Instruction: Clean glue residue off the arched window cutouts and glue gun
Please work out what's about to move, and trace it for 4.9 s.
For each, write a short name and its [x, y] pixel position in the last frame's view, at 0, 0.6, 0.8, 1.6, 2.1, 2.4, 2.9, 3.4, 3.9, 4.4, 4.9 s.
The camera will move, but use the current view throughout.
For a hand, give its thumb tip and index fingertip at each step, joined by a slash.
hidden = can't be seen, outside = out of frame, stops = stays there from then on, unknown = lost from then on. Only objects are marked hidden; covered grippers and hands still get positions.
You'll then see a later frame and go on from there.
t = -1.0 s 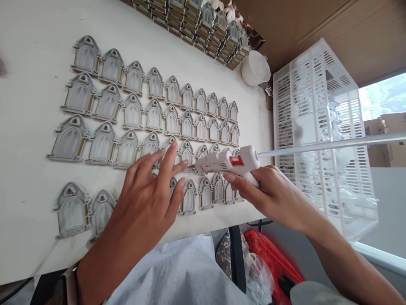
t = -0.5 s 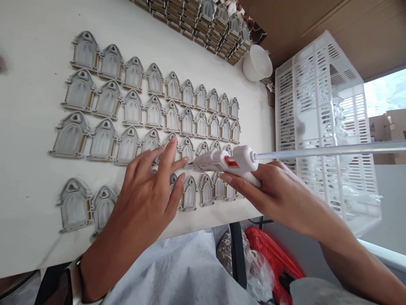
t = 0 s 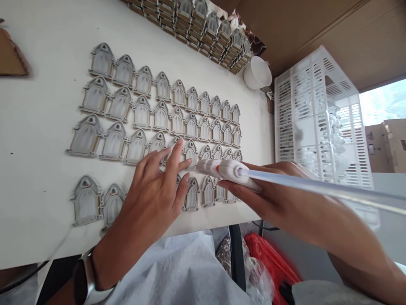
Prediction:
white hot glue gun: [228, 162] [225, 162] [220, 160] [215, 145] [206, 146] [212, 152] [217, 163] [218, 165] [209, 174] [231, 167] [214, 159]
left hand: [189, 176]/[188, 141] [178, 184]/[179, 152] [181, 186]/[175, 147] [176, 181]/[166, 145] [175, 182]/[169, 145] [187, 181]/[175, 138] [174, 181]/[168, 145] [175, 181]/[168, 146] [173, 181]/[167, 146] [157, 187]/[150, 151] [157, 193]/[153, 157]

